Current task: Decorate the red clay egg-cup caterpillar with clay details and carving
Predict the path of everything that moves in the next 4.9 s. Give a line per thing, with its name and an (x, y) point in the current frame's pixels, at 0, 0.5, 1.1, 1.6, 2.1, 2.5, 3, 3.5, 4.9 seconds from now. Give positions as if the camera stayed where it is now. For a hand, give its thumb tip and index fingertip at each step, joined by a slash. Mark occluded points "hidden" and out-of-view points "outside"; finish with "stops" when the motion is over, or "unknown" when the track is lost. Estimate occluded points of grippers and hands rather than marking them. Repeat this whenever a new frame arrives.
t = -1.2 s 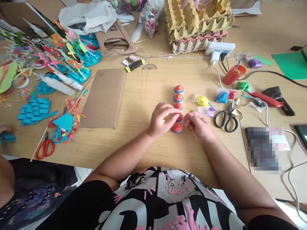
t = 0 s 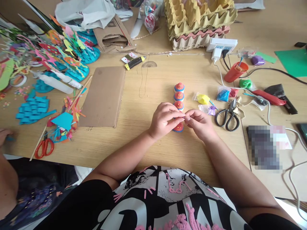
tiny piece of white clay: (185, 117) (185, 119) (185, 118) (180, 110) (180, 111) (179, 110) (180, 113) (181, 112) (183, 116)
left hand: (183, 118)/(184, 117) (183, 119)/(185, 119) (183, 118)/(183, 120) (180, 111)/(179, 111) (181, 112)/(179, 111) (180, 110)/(178, 112) (181, 112)/(177, 115) (181, 113)/(180, 114) (181, 115)/(182, 117)
right hand: (184, 117)/(185, 119) (185, 118)/(185, 121) (185, 118)/(185, 120) (191, 111)/(193, 114) (194, 106)/(194, 118) (190, 111)/(187, 116) (189, 111)/(186, 117) (190, 111)/(186, 118) (184, 116)/(183, 120)

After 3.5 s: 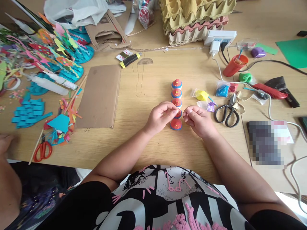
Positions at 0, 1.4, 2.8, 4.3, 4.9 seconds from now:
right hand: (187, 108)/(184, 115) (181, 113)/(181, 117) (182, 112)/(183, 114) (181, 114)/(183, 116) (188, 106)/(189, 116)

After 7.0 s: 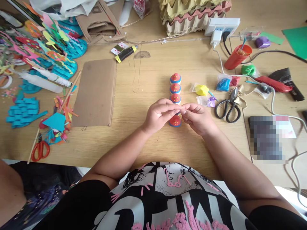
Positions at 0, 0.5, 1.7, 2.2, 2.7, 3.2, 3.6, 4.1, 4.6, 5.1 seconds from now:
red and blue clay egg-cup caterpillar: (176, 98) (176, 98) (176, 98) (176, 98) (176, 98) (176, 98) (176, 98) (176, 91) (175, 87) (175, 87)
tiny piece of white clay: (180, 109) (181, 110) (177, 104) (175, 102) (174, 101) (174, 102) (170, 102) stops
left hand: (179, 110)/(183, 109) (179, 111)/(181, 109) (176, 104)/(175, 105) (175, 104)/(174, 104) (173, 102)/(174, 102) (175, 103)/(172, 103) (170, 102)/(168, 105) (168, 101)/(166, 105) (167, 98)/(165, 102) (169, 98)/(167, 101)
right hand: (180, 110)/(179, 111) (179, 109)/(181, 111) (182, 106)/(182, 107) (185, 106)/(187, 109) (186, 106)/(188, 109) (187, 103)/(190, 108) (179, 106)/(186, 112) (181, 103)/(185, 108) (188, 96)/(193, 102) (193, 94)/(197, 100)

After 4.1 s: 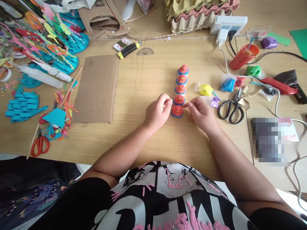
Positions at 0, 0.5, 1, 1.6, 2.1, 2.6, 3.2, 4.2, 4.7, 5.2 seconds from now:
left hand: (171, 100)/(169, 104) (170, 97)/(168, 101) (172, 97)/(170, 100) (175, 96)/(174, 103) (175, 94)/(175, 102) (176, 95)/(176, 101) (178, 98)/(177, 100) (177, 100)/(174, 104) stops
right hand: (184, 102)/(188, 108) (193, 95)/(196, 102) (198, 94)/(201, 100) (195, 96)/(198, 105) (194, 98)/(193, 105) (194, 96)/(192, 105) (192, 100)/(191, 104) (185, 106)/(190, 108) (181, 110)/(187, 110) (181, 111)/(184, 111)

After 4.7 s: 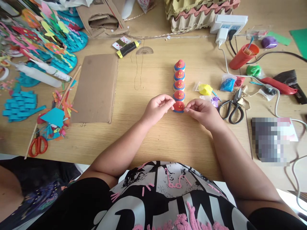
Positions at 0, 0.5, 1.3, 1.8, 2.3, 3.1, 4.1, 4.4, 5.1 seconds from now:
tiny piece of white clay: (175, 102) (175, 102) (174, 102) (178, 109) (172, 100) stops
left hand: (175, 100)/(173, 103) (175, 100)/(173, 104) (175, 102)/(173, 104) (178, 110)/(173, 114) (172, 101)/(169, 107) (172, 102)/(168, 108) stops
right hand: (181, 110)/(186, 110) (180, 111)/(184, 111) (184, 105)/(187, 107) (185, 106)/(182, 101) (196, 130)/(195, 129) (197, 130)/(197, 132) (198, 101)/(196, 107) (199, 103)/(200, 110) (191, 106)/(193, 104)

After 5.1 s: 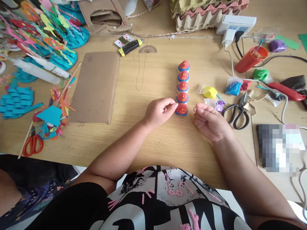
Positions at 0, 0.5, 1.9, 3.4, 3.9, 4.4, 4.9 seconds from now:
left hand: (177, 105)/(172, 110) (177, 105)/(172, 111) (182, 103)/(183, 107) (182, 103)/(184, 104) (182, 102)/(184, 104) (180, 102)/(180, 105) (182, 106)/(180, 111)
right hand: (196, 110)/(197, 107) (194, 108)/(197, 112) (182, 111)/(187, 115) (186, 112)/(188, 111) (185, 113)/(186, 112) (189, 109)/(191, 111) (194, 108)/(189, 110)

